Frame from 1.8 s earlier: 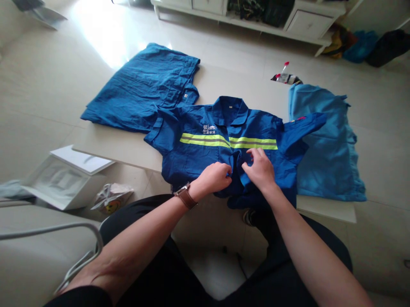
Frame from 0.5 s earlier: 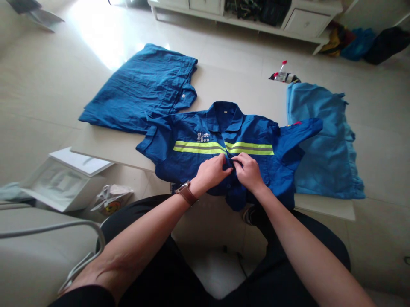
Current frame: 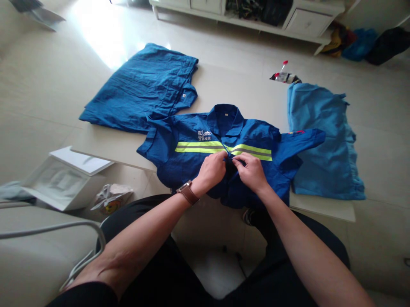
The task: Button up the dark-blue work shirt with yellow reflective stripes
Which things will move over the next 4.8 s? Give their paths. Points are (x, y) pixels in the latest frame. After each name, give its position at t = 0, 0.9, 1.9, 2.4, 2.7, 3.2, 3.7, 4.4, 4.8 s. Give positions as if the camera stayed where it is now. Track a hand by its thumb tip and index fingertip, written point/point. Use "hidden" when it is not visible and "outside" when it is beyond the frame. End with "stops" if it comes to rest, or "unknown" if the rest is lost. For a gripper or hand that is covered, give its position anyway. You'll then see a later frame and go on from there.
dark-blue work shirt with yellow reflective stripes: (229, 162) (233, 166) (231, 172) (232, 171) (233, 171) (234, 172) (237, 170) (233, 171) (242, 205)
left hand: (221, 161)/(227, 160) (222, 176)/(223, 176) (223, 163)/(225, 160) (224, 158)/(229, 160) (225, 160)/(230, 164) (226, 163)/(230, 168) (229, 167)/(233, 161) (181, 153)/(179, 151) (167, 182)/(164, 183)
right hand: (233, 160)/(231, 162) (240, 157)/(235, 155) (232, 165)/(231, 160) (235, 158)/(234, 160) (235, 156)/(234, 158) (235, 159)/(235, 161) (237, 156)/(239, 157) (286, 157)/(289, 149) (347, 207)/(330, 206)

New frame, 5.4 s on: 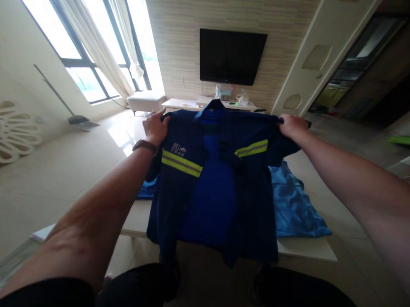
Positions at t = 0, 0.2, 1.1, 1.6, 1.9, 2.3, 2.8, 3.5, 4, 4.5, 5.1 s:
dark-blue work shirt with yellow reflective stripes: (217, 181) (213, 185) (217, 197) (221, 197) (218, 199) (214, 194) (217, 198) (217, 199) (216, 198) (218, 199) (216, 192)
left hand: (170, 118)/(164, 111) (191, 152)/(184, 137) (192, 251)/(182, 246) (215, 225)/(214, 215) (176, 231)/(169, 228) (166, 200)/(163, 198) (214, 246)/(212, 254) (207, 243)/(207, 246) (208, 240)/(207, 244) (213, 221)/(210, 224) (224, 207)/(221, 205)
right hand: (275, 122)/(281, 121) (243, 147)/(245, 139) (243, 237)/(247, 231) (244, 225)/(242, 222) (245, 227)/(243, 224) (243, 226)/(241, 223) (241, 228)/(240, 229) (237, 236)/(236, 219) (238, 235)/(231, 231) (234, 225)/(232, 225) (222, 206)/(222, 207)

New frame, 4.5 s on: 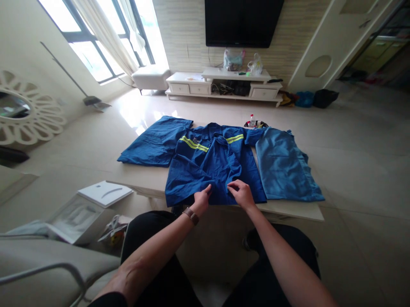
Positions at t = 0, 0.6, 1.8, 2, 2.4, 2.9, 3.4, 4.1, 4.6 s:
left hand: (211, 184)/(209, 186) (220, 171)/(217, 171) (219, 175)/(216, 179) (219, 176)/(216, 180) (216, 174)/(214, 178) (218, 178)/(218, 180) (215, 178)/(218, 180) (219, 176)/(220, 175) (218, 179)/(220, 178)
right hand: (228, 186)/(227, 186) (219, 171)/(219, 172) (221, 175)/(221, 176) (220, 175)/(221, 174) (222, 176)/(222, 176) (221, 177)/(219, 176) (220, 174)/(222, 174) stops

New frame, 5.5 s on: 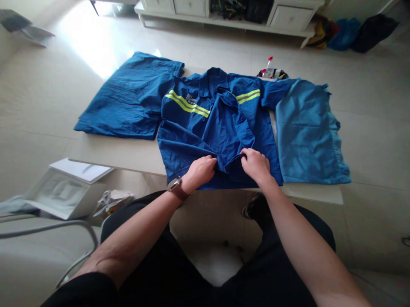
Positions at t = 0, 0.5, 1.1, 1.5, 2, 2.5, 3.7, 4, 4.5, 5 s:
left hand: (210, 169)/(213, 168) (208, 175)/(212, 179) (221, 165)/(220, 165) (230, 165)/(228, 167) (228, 163)/(228, 164) (211, 159)/(215, 153) (222, 156)/(225, 155) (222, 159)/(226, 156) (220, 155)/(222, 158) (224, 157)/(226, 160)
right hand: (243, 157)/(238, 156) (252, 153)/(245, 152) (235, 154)/(235, 153) (238, 155)/(236, 155) (236, 152)/(240, 157) (238, 161)/(236, 162) (231, 157)/(231, 157) (229, 158)/(230, 157) (231, 156)/(233, 157) (226, 158)/(228, 158)

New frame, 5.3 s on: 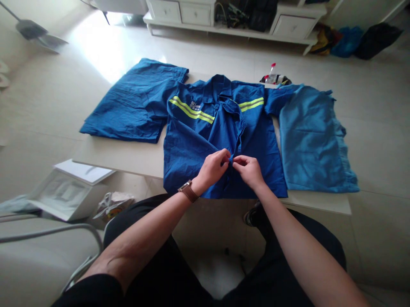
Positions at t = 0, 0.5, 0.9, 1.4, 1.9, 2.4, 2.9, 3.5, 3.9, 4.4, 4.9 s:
dark-blue work shirt with yellow reflective stripes: (223, 137) (223, 137) (224, 138) (224, 139) (224, 142) (224, 143) (224, 145) (223, 149) stops
left hand: (226, 163)/(230, 160) (226, 161)/(224, 158) (227, 162)/(225, 157) (215, 165)/(218, 164) (209, 175)/(214, 172) (210, 172)/(215, 170) (213, 179)/(213, 180) (204, 160)/(201, 156) (202, 157)/(201, 158) (221, 157)/(220, 158) (222, 160)/(224, 162)
right hand: (232, 163)/(231, 162) (232, 160)/(231, 163) (231, 159)/(233, 161) (233, 164)/(232, 167) (230, 171)/(223, 156) (230, 165)/(229, 164) (231, 163)/(233, 161) (239, 163)/(233, 161) (240, 162)/(236, 159) (233, 162)/(231, 157) (228, 163)/(228, 157)

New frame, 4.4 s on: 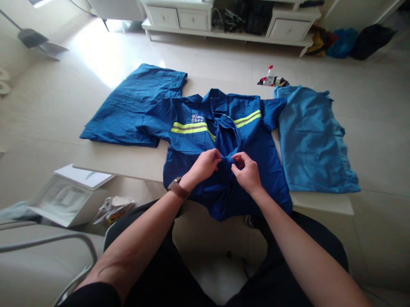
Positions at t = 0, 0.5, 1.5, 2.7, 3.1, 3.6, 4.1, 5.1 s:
dark-blue work shirt with yellow reflective stripes: (225, 152) (225, 152) (225, 152) (225, 153) (226, 153) (224, 154) (224, 155) (221, 160)
left hand: (220, 160)/(220, 160) (222, 162)/(224, 164) (227, 165)/(228, 164) (223, 162)/(225, 164) (228, 162)/(226, 160) (218, 171)/(222, 165) (216, 166)/(219, 164) (206, 163)/(205, 164)

